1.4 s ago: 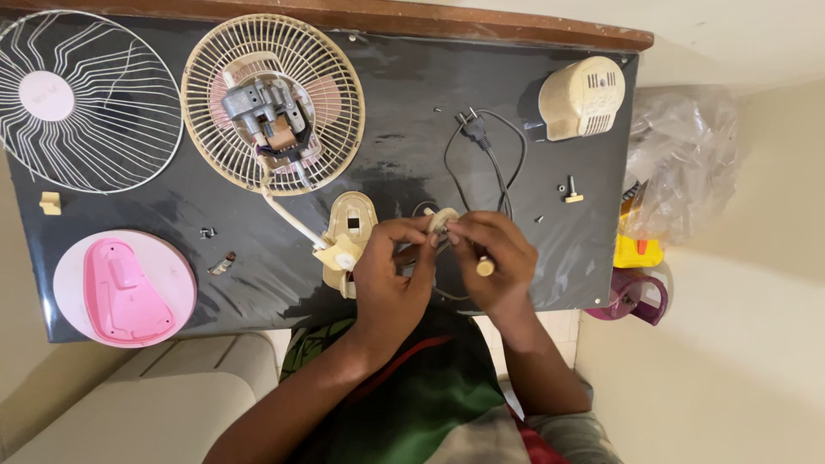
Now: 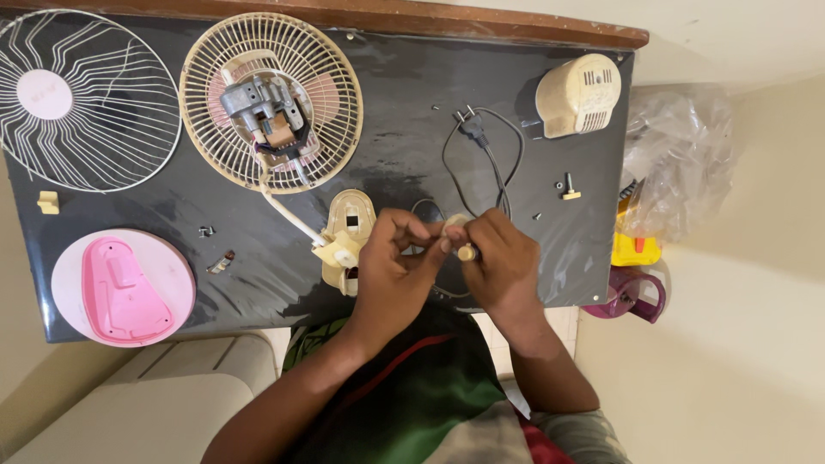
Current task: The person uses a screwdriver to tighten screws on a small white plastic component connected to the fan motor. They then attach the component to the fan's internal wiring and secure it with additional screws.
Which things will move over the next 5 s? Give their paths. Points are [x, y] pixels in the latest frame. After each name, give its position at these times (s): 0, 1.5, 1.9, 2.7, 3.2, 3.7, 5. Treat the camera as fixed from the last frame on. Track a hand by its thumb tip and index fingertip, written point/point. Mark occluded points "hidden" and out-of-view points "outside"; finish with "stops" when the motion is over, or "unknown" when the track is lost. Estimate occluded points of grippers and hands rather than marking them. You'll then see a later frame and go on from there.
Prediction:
purple-handled screwdriver: [467, 253] [489, 221] [470, 224] [484, 272] [477, 280] [481, 266] [502, 301]
white plastic gear with metal link arm: [454, 228] [444, 219] [444, 232] [450, 259] [444, 261] [443, 252] [418, 217]
left hand: [447, 243]/[425, 233] [431, 217]/[409, 200] [433, 223]/[409, 201] [433, 242]/[421, 226] [427, 257]/[430, 232] [431, 243]/[437, 230] [405, 225]/[405, 205]
right hand: [455, 229]/[465, 236] [458, 219]/[448, 197] [458, 230]/[449, 214] [477, 254]/[454, 242] [455, 266]/[462, 251] [450, 249]/[456, 238] [520, 307]/[534, 300]

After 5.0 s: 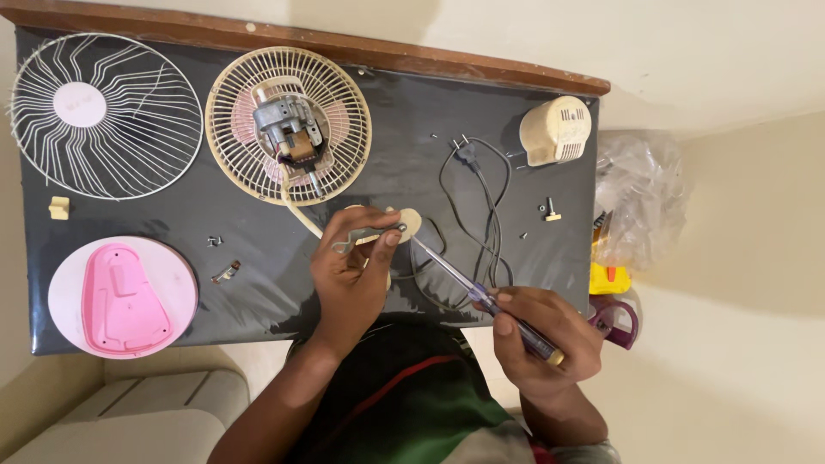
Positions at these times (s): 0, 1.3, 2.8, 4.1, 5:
purple-handled screwdriver: [483, 298] [465, 289] [460, 247] [455, 230] [451, 236]
white plastic gear with metal link arm: [405, 224] [401, 218] [392, 211] stops
left hand: [393, 232]/[393, 214] [391, 229]/[392, 212] [390, 221]/[390, 205] [386, 216]/[386, 201] [386, 214]/[384, 201]
right hand: [500, 303]/[513, 295] [475, 304]/[487, 291] [464, 261]/[482, 249] [453, 239]/[469, 226] [450, 246]/[461, 229]

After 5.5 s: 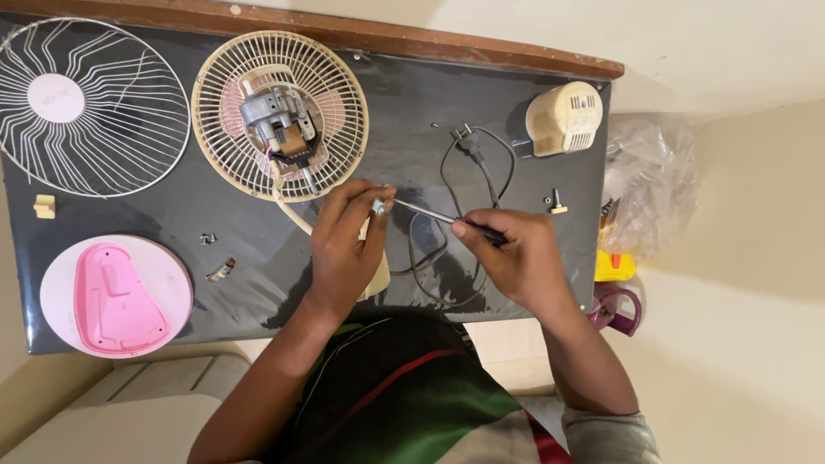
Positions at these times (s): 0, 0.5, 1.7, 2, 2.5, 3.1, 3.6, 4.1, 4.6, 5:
purple-handled screwdriver: [458, 224] [484, 193] [424, 169] [421, 173] [428, 157] [445, 176] [413, 236] [405, 238] [399, 240] [415, 174]
white plastic gear with metal link arm: [387, 202] [358, 194] [398, 180] [394, 182] [400, 164] [427, 177] [405, 232] [393, 253] [383, 261] [397, 205]
yellowish plastic fan neck bracket: hidden [349, 256] [349, 256] [349, 256] [349, 256] [355, 260] [339, 239] [318, 225] stops
left hand: [386, 206]/[387, 188] [343, 193]/[324, 175] [296, 234]/[286, 228] [278, 207]/[270, 199] [279, 198]/[271, 186] [354, 277]/[341, 240] [340, 249]/[345, 228] [320, 230]/[323, 226] [318, 226]/[304, 237] [329, 233]/[293, 196]
right hand: [458, 228]/[466, 222] [486, 207]/[485, 203] [409, 174]/[409, 181] [401, 186]/[406, 181] [404, 169]/[414, 155] [436, 177]/[431, 170] [418, 217]/[400, 219] [397, 240]/[392, 238] [390, 250]/[389, 248] [393, 192]/[402, 191]

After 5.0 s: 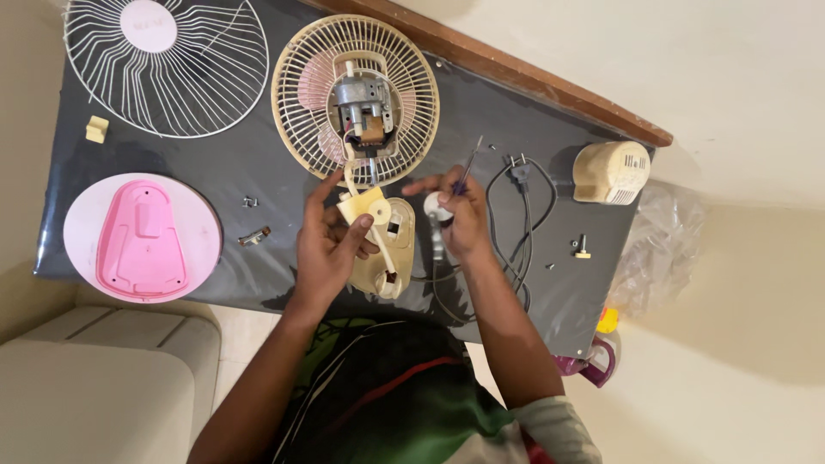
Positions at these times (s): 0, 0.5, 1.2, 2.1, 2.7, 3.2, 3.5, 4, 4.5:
purple-handled screwdriver: [462, 182] [404, 192] [411, 179] [482, 165] [492, 132] [492, 139] [494, 143] [494, 145] [483, 173]
white plastic gear with metal link arm: [437, 208] [436, 242] [429, 246] [454, 184] [455, 140] [458, 143] [460, 148] [467, 166] [455, 196]
yellowish plastic fan neck bracket: [366, 209] [366, 208] [366, 188] [376, 183] [382, 184] [377, 181] [379, 185] [377, 188] [379, 194]
fan motor with cream rear guard: [356, 102] [356, 102] [358, 104] [360, 78] [355, 60] [344, 55] [344, 58] [338, 50] [344, 55]
cream plastic fan stand: [387, 250] [387, 250] [386, 261] [383, 202] [377, 188] [367, 180] [367, 185] [359, 181] [363, 188]
left hand: [367, 219]/[338, 176] [378, 232]/[340, 175] [387, 247]/[347, 193] [376, 205]/[362, 167] [385, 216]/[366, 191] [383, 212]/[361, 192] [382, 216]/[357, 199] [376, 214]/[351, 203] [371, 216]/[368, 193]
right hand: [438, 194]/[444, 195] [375, 208]/[373, 213] [378, 189]/[380, 200] [453, 169]/[441, 172] [465, 132]/[455, 136] [471, 135]/[463, 140] [472, 140]/[465, 144] [477, 151]/[466, 157] [452, 179]/[452, 188]

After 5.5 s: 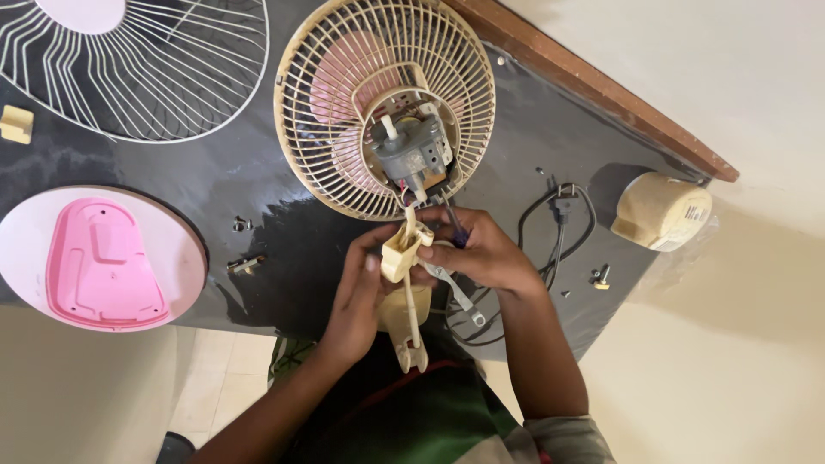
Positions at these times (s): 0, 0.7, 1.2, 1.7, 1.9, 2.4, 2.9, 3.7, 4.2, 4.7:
purple-handled screwdriver: [456, 228] [456, 238] [465, 233] [520, 210] [520, 211] [531, 214] [517, 217] [502, 202] [503, 203] [524, 207]
white plastic gear with metal link arm: [440, 260] [435, 279] [447, 267] [480, 216] [480, 218] [490, 212] [480, 215] [469, 201] [471, 203] [485, 203]
yellowish plastic fan neck bracket: [405, 251] [403, 253] [409, 252] [401, 258] [405, 258] [408, 253] [407, 251] [390, 232] stops
left hand: [371, 258]/[395, 233] [412, 282]/[409, 252] [408, 277]/[408, 221] [417, 286]/[394, 233] [417, 288]/[394, 233] [420, 280]/[398, 234] [418, 275]/[397, 232] [411, 232]/[387, 216] [416, 222]/[397, 219] [409, 228]/[398, 220]
right hand: [422, 252]/[410, 224] [421, 257]/[418, 227] [432, 250]/[421, 225] [483, 207]/[476, 200] [482, 208]/[478, 200] [494, 206]/[492, 191] [480, 210]/[480, 193] [469, 196]/[469, 185] [471, 198]/[469, 186] [488, 205]/[486, 190]

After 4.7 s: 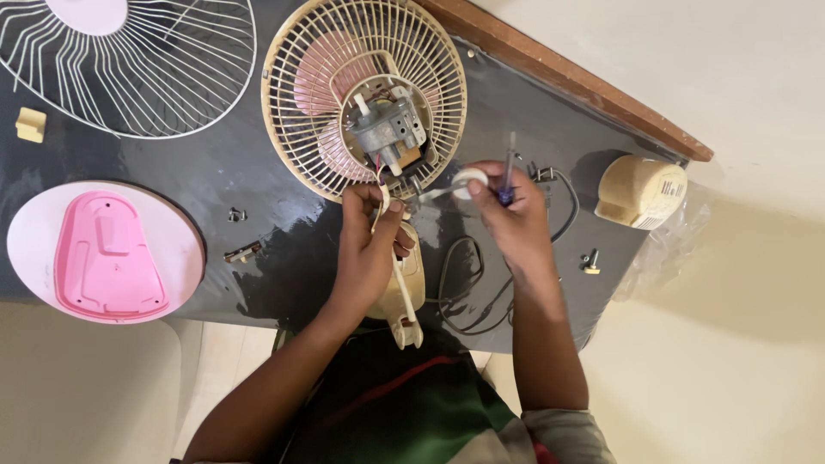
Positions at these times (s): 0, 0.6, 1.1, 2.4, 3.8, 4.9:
purple-handled screwdriver: [507, 184] [523, 192] [505, 186] [512, 159] [560, 180] [437, 212]
white plastic gear with metal link arm: [469, 183] [481, 187] [467, 182] [459, 169] [467, 172] [474, 162]
small metal screw: [516, 154] [516, 154] [516, 154] hidden [523, 172] hidden
left hand: [395, 207]/[386, 201] [396, 206]/[383, 200] [394, 207]/[393, 198] [403, 212]/[397, 201] [407, 212]/[407, 200] [411, 213]/[411, 205]
right hand: [472, 184]/[469, 171] [484, 194]/[491, 181] [469, 189]/[478, 179] [474, 175]/[498, 122] [525, 173]/[529, 164] [428, 219]/[417, 205]

